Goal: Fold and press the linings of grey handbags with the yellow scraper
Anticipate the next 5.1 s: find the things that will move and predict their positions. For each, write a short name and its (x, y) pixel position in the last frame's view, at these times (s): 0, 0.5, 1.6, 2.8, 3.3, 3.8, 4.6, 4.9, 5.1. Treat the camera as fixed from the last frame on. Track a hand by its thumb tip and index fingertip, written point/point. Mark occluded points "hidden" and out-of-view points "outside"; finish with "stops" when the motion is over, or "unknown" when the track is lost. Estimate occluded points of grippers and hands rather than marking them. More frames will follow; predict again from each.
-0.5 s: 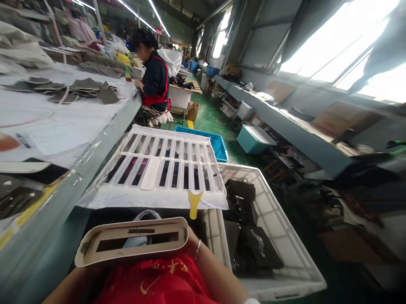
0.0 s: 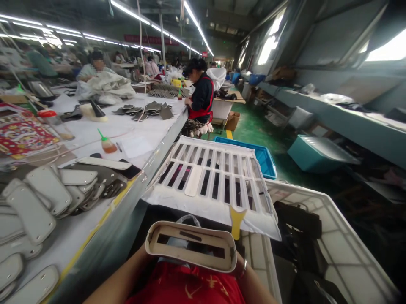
grey handbag: (187, 240) (188, 232) (188, 232) (188, 232) (183, 248) (184, 248) (192, 244) (188, 245) (186, 248)
white oblong insert panel: (194, 180) (194, 180) (198, 180) (187, 204) (201, 222) (181, 231) (188, 225) (182, 241) (179, 246)

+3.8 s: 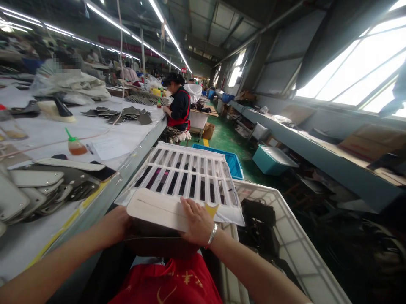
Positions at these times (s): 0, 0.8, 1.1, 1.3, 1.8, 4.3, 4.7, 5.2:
grey handbag: (162, 239) (170, 235) (166, 236) (164, 239) (167, 242) (160, 254) (164, 253) (173, 250)
white oblong insert panel: (160, 209) (167, 208) (162, 219) (159, 223) (160, 229) (163, 221) (165, 222) (172, 222)
left hand: (138, 229)/(144, 222) (140, 229)/(145, 209) (134, 218)/(139, 201) (128, 206)/(133, 205) (136, 223)/(139, 214) (132, 243)/(135, 247) (125, 253)/(128, 255) (144, 239)/(138, 248)
right hand: (183, 233)/(184, 198) (193, 223)/(185, 206) (193, 224)/(182, 210) (190, 222)/(177, 214) (192, 244)/(176, 216) (201, 243)/(193, 238) (196, 237)/(190, 228) (206, 238)/(200, 231)

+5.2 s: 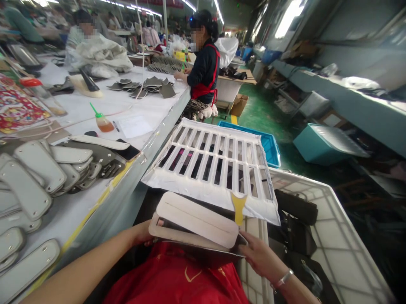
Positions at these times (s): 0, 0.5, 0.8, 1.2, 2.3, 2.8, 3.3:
grey handbag: (195, 237) (183, 238) (181, 232) (173, 232) (179, 231) (181, 233) (185, 234)
white oblong insert panel: (197, 220) (184, 213) (183, 218) (171, 217) (173, 225) (183, 232) (186, 231)
right hand: (239, 246)/(229, 234) (228, 235)/(216, 223) (224, 239)/(215, 221) (188, 234)/(185, 203) (178, 245)/(170, 210) (225, 227)/(226, 207) (233, 245)/(230, 236)

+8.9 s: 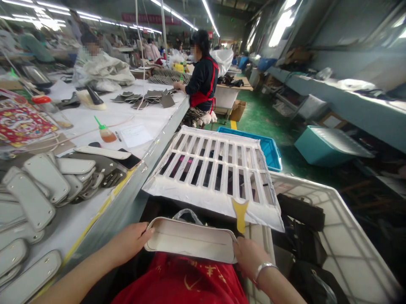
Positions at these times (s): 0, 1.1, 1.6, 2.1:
grey handbag: (192, 240) (189, 239) (183, 241) (192, 237)
white oblong insert panel: (192, 241) (189, 239) (183, 245) (192, 240)
right hand: (240, 250)/(235, 254) (232, 245)/(237, 260) (235, 252)/(239, 263) (234, 245)/(233, 256)

